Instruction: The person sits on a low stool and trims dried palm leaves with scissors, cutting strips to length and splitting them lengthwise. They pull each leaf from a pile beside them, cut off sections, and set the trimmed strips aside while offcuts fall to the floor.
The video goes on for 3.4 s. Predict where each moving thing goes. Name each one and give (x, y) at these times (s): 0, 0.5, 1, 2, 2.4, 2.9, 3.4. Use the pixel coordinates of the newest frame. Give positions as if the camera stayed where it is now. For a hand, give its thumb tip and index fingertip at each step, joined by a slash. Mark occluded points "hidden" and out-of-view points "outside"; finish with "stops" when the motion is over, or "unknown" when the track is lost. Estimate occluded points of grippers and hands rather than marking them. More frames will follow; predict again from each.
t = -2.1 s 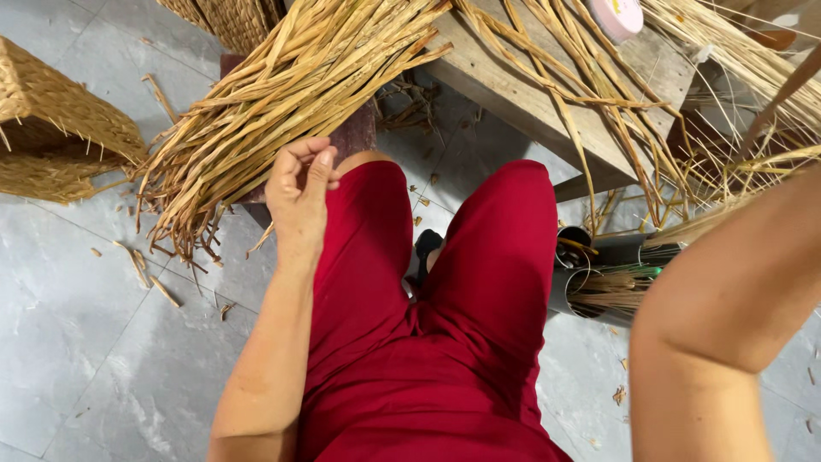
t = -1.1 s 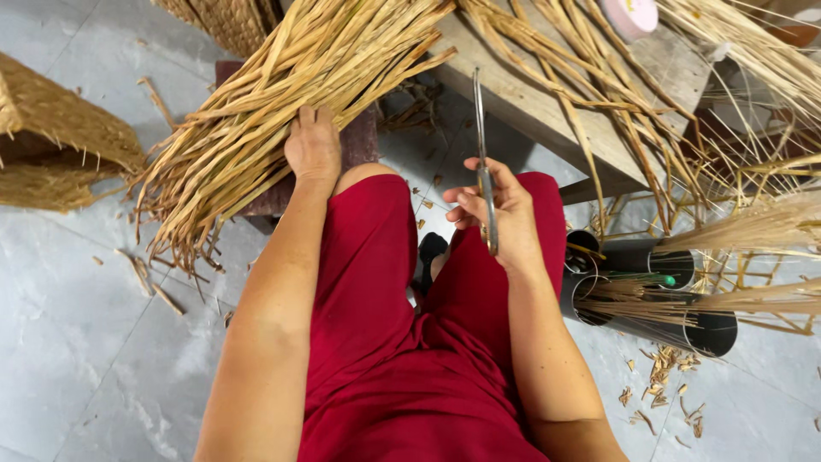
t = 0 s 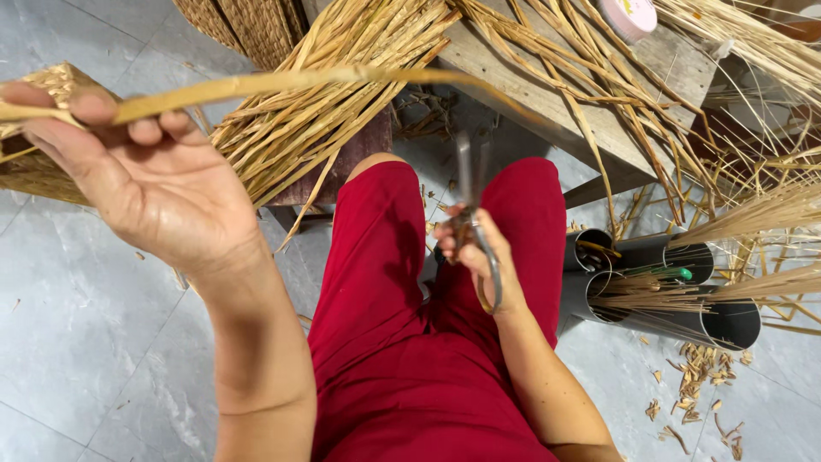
large metal scissors: (468, 218) (529, 187) (544, 180) (562, 176) (549, 170) (504, 188) (505, 183)
dried leaf strip, long and smooth: (218, 89) (221, 161) (177, 147) (424, 267) stops
left hand: (46, 140)/(46, 107) (44, 181)/(50, 154) outside (456, 221)/(458, 196) (511, 197)/(507, 185) (484, 168)/(483, 156) (496, 162)/(487, 158)
right hand: (466, 248)/(453, 211) (520, 210)/(510, 179) (531, 197)/(520, 182) (497, 215)/(525, 173) (486, 218)/(512, 177) (463, 236)/(504, 173) (468, 230)/(499, 174)

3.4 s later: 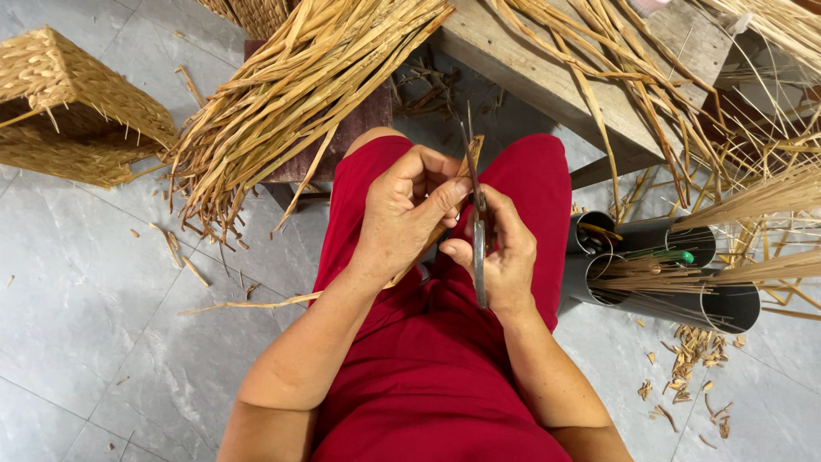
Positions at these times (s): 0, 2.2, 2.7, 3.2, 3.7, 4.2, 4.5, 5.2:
large metal scissors: (477, 199) hidden (492, 112) (464, 144) (440, 117) (508, 129) (578, 156) (483, 208)
dried leaf strip, curved: hidden hidden hidden (362, 133) (415, 142) (473, 162) (531, 173) (447, 180)
left hand: (465, 183)/(458, 178) (318, 172)/(304, 156) (324, 160)/(318, 160) (367, 138)/(374, 128) (409, 133)/(410, 138) (370, 104)/(360, 84) (376, 89)/(370, 93) (400, 52)/(416, 32)
right hand: (439, 246)/(473, 189) outside (464, 146)/(475, 115) (440, 161)/(447, 142) (416, 128)/(427, 116) (466, 141)/(481, 123) (536, 167)/(558, 138) (452, 235)/(460, 205)

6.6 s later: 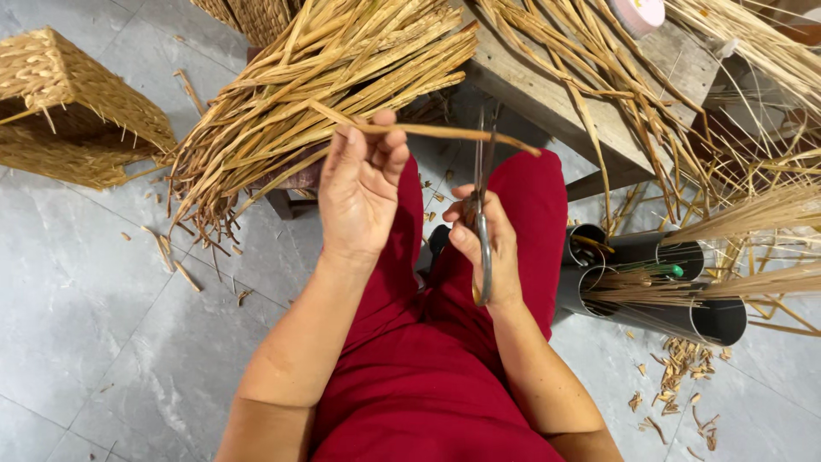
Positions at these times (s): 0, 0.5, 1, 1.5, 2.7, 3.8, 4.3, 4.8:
large metal scissors: (480, 199) (542, 192) (729, 228) (641, 204) (465, 212) (477, 197) (607, 130) (591, 102)
dried leaf strip, curved: (366, 128) (440, 182) (435, 168) (380, 193) (427, 252) (427, 249) (509, 98) hidden
left hand: (349, 136)/(363, 117) (407, 174)/(417, 169) (280, 128)/(297, 113) (236, 128)/(250, 100) (432, 190)/(436, 188) (410, 168)/(414, 167) (318, 128)/(319, 111) (339, 123)/(337, 117)
right hand: (450, 229)/(458, 195) (493, 204)/(514, 183) (678, 213)/(715, 201) (586, 191)/(622, 173) (432, 267)/(465, 195) (440, 233)/(460, 194) (578, 148)/(603, 111) unknown

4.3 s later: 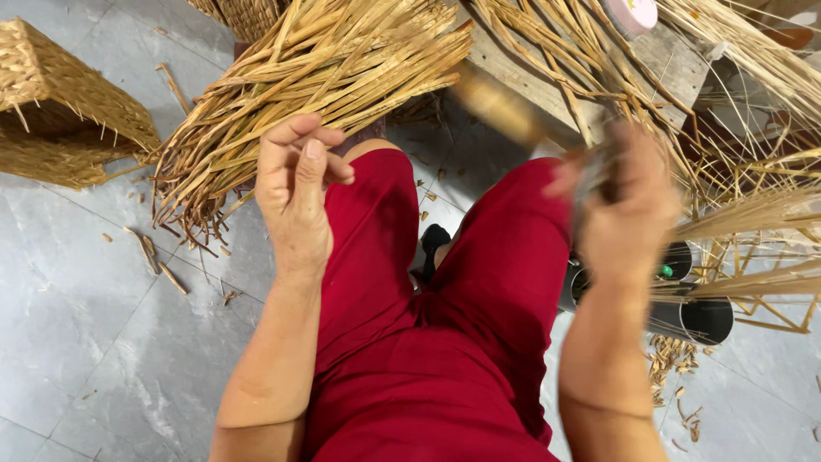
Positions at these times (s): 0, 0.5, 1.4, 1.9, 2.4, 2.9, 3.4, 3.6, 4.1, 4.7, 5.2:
large metal scissors: (605, 148) (588, 117) (565, 77) (633, 93) (590, 182) (539, 215) (611, 189) (604, 183) (508, 215) (509, 218) (509, 227)
dried leaf strip, thick-ended: hidden hidden hidden (412, 169) (392, 266) (399, 295) (402, 292) (404, 265) (404, 279) (409, 282) (415, 284)
left hand: (314, 145)/(314, 127) (334, 133)/(332, 126) (361, 110)/(357, 102) (403, 179)/(399, 167) (489, 226)/(494, 198) (463, 203)/(475, 184) (502, 239)/(495, 213) (499, 219)/(488, 201) (477, 193)/(484, 186) (487, 195)/(485, 196) (500, 197)/(494, 206)

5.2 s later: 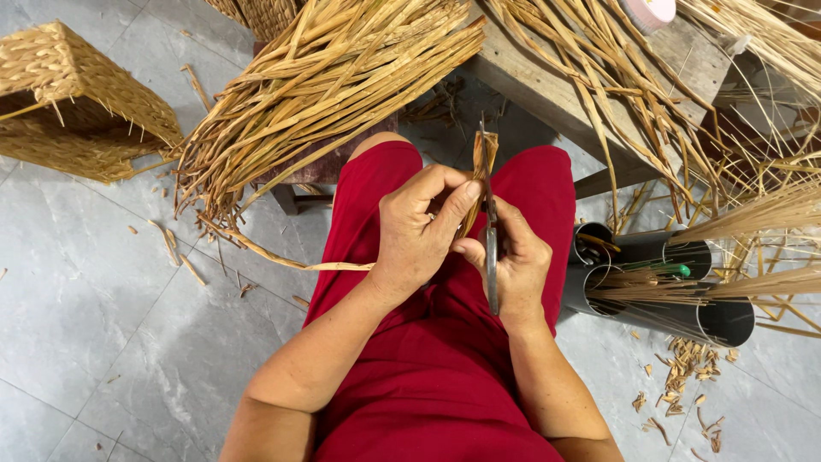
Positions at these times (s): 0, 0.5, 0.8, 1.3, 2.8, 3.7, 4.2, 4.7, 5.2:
large metal scissors: (490, 216) (504, 213) (546, 194) (719, 217) (529, 181) (437, 185) outside (665, 61) (541, 95)
dried leaf strip, thick-ended: (398, 263) (399, 258) (379, 253) (509, 198) (404, 209) (419, 204) (679, 79) hidden hidden
left hand: (475, 185)/(471, 193) (480, 190)/(472, 190) (488, 242)/(484, 222) (297, 159)/(309, 146) (366, 201)/(385, 197) (454, 339)/(469, 340) (438, 248)/(457, 214) (424, 212)/(435, 197) (370, 141)/(366, 130)
right hand: (452, 245)/(486, 196) (464, 238)/(487, 204) (495, 220)/(518, 189) (671, 204)/(700, 181) (497, 205)/(502, 187) (414, 201)/(431, 174) outside outside (511, 116)/(523, 102)

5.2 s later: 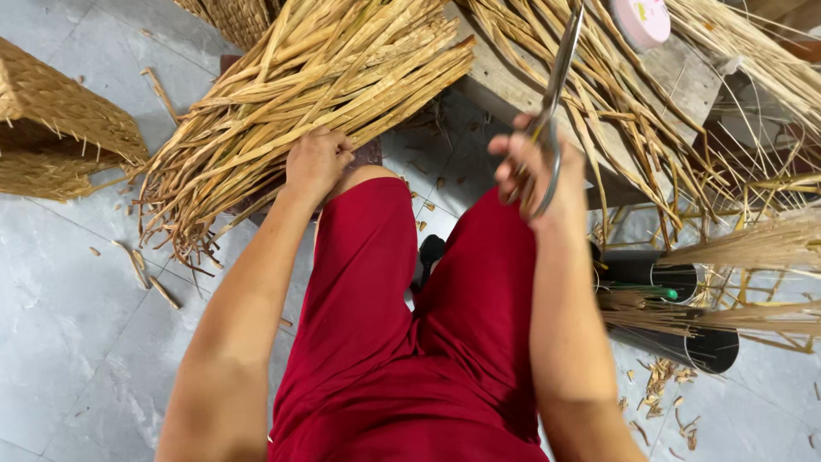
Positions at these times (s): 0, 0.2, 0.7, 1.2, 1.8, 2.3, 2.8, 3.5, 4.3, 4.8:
large metal scissors: (546, 118) (539, 148) (559, 152) (587, 180) (389, 311) (494, 234) (469, 247) (536, 231) (504, 257) (521, 259)
dried leaf strip, kinked: hidden hidden (369, 116) (426, 241) (43, 206) (166, 254) (179, 214) (212, 266) (410, 318) (399, 298)
left hand: (353, 158)/(349, 147) (348, 149)/(341, 135) (352, 139)/(354, 128) (399, 266)/(411, 246) outside outside outside (177, 188)/(184, 167) (427, 283)/(432, 250) (441, 245)/(457, 234)
right hand: (513, 142)/(524, 124) (505, 168)/(512, 151) (518, 166)/(533, 147) (537, 197)/(553, 166) (396, 352)/(365, 311) (472, 263)/(469, 218) (452, 291)/(448, 237) (499, 247)/(511, 216) (444, 287)/(472, 246) (478, 282)/(502, 244)

